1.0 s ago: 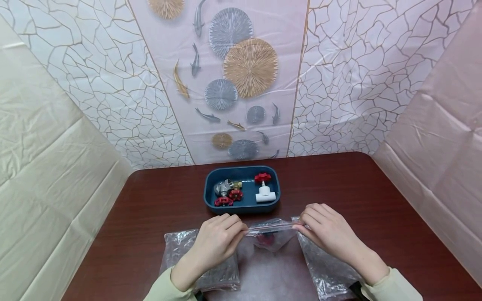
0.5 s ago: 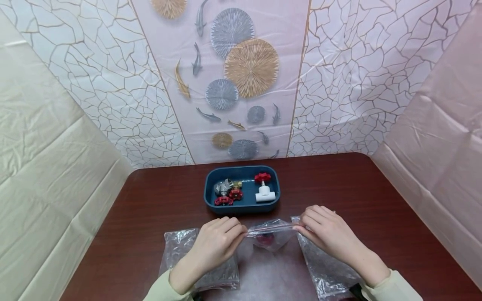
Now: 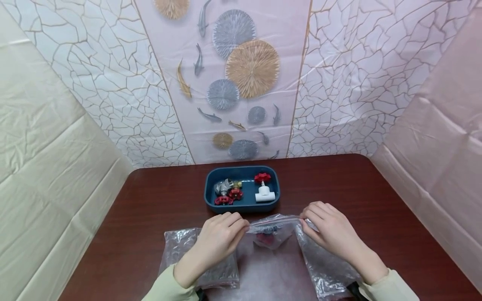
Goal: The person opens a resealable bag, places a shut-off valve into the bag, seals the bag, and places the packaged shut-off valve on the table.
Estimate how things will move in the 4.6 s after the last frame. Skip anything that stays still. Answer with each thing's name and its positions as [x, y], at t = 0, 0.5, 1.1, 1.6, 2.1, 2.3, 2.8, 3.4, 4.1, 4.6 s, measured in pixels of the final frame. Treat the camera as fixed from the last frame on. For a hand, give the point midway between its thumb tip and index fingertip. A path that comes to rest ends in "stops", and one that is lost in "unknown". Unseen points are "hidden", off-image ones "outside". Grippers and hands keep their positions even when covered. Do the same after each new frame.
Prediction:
clear zip bag containing a dark red-handled valve: [271, 232] [272, 230] [262, 219] stops
small clear resealable bag: [224, 273] [224, 273] [224, 273] [224, 273] [224, 273] [224, 273] [212, 246] [216, 244] [215, 227] [215, 217]
left hand: [253, 224] [255, 221] [237, 213] [199, 211] [198, 243] [206, 265] [208, 282] [211, 272] [216, 232] [220, 220]
right hand: [305, 218] [303, 215] [308, 208] [271, 211] [237, 254] [234, 270] [231, 279] [234, 270] [229, 228] [226, 227]

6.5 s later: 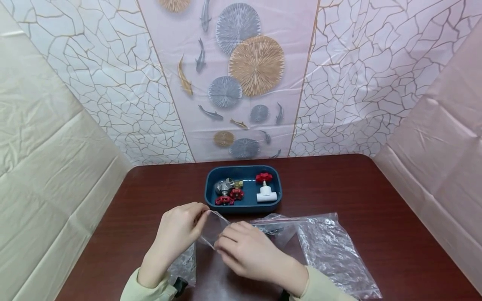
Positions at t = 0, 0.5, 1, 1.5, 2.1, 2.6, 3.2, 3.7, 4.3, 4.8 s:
small clear resealable bag: [213, 229] [218, 231] [220, 231] [222, 232] [224, 235] [224, 237] [222, 241] stops
white shut-off valve with red handwheel: [265, 189] [265, 189] [265, 189] [265, 189] [261, 189] [260, 190] [255, 193] stops
left hand: [214, 211] [215, 213] [216, 213] [218, 214] [221, 218] [222, 219] [219, 220] [219, 222] stops
right hand: [223, 246] [257, 188] [264, 162] [261, 174] [262, 195] [263, 197] [257, 196] stops

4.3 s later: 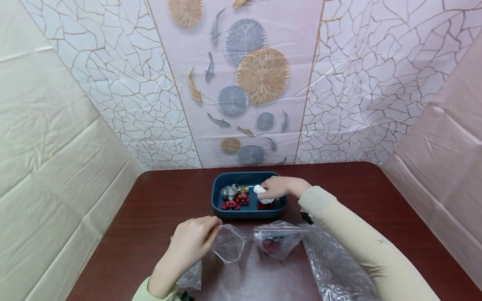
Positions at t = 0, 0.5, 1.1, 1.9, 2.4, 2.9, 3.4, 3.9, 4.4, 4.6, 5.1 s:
small clear resealable bag: [229, 243] [229, 245] [231, 245] [232, 245] [229, 253] [226, 240] [226, 241] [226, 252] [227, 254] stops
white shut-off valve with red handwheel: [264, 197] [262, 197] [263, 185] [247, 203] [232, 240] [230, 248] [230, 242] [226, 248] [228, 249] stops
left hand: [226, 225] [226, 226] [229, 227] [229, 227] [225, 228] [227, 224] [229, 224] [230, 226] [233, 230] [233, 234] [232, 236]
right hand: [265, 196] [265, 198] [265, 184] [252, 202] [239, 238] [236, 246] [237, 243] [229, 243] [232, 245] [232, 250] [231, 250]

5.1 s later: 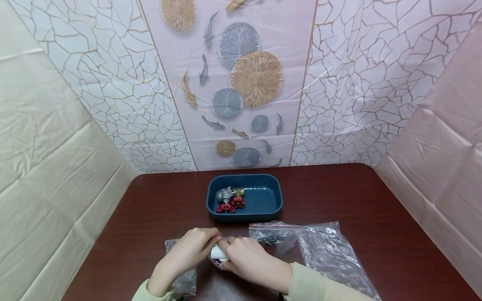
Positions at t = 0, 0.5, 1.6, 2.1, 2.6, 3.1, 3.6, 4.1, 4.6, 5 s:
left hand: [227, 239] [223, 238] [217, 249] [218, 249] [217, 248] [215, 244] [211, 233] [210, 235] [212, 239] [215, 247]
right hand: [226, 254] [236, 248] [245, 250] [245, 250] [244, 247] [242, 241] [235, 229] [235, 229] [234, 235] [235, 244]

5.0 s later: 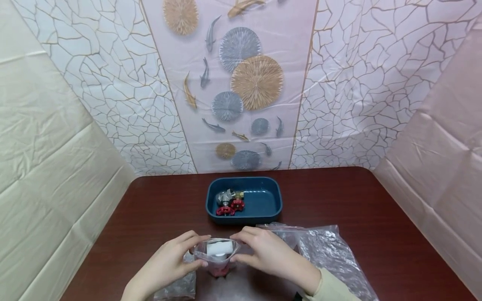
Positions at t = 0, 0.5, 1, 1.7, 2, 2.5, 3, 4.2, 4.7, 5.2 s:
small clear resealable bag: [218, 257] [219, 258] [220, 258] [220, 258] [220, 258] [220, 258] [231, 262] [231, 262] [226, 261] [222, 260]
white shut-off valve with red handwheel: [219, 256] [219, 256] [219, 256] [219, 257] [220, 257] [219, 257] [223, 268] [225, 265] [224, 259] [220, 258]
left hand: [215, 249] [206, 248] [201, 248] [202, 248] [204, 247] [209, 246] [237, 249] [233, 252] [227, 249] [215, 246]
right hand: [235, 247] [241, 244] [243, 244] [242, 247] [241, 247] [240, 247] [240, 252] [244, 256] stops

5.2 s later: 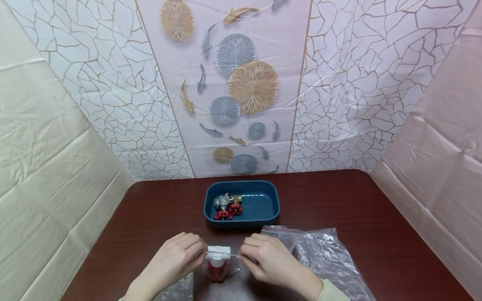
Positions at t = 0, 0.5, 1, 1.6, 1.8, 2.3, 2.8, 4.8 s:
small clear resealable bag: [180, 288] [180, 288] [180, 288] [180, 288] [180, 288] [180, 288] [180, 288] [181, 265]
left hand: [212, 250] [205, 246] [206, 246] [209, 246] [210, 246] [207, 247] [205, 248] [173, 297]
right hand: [244, 257] [245, 252] [247, 242] [249, 242] [250, 241] [250, 244] [248, 247] [197, 295]

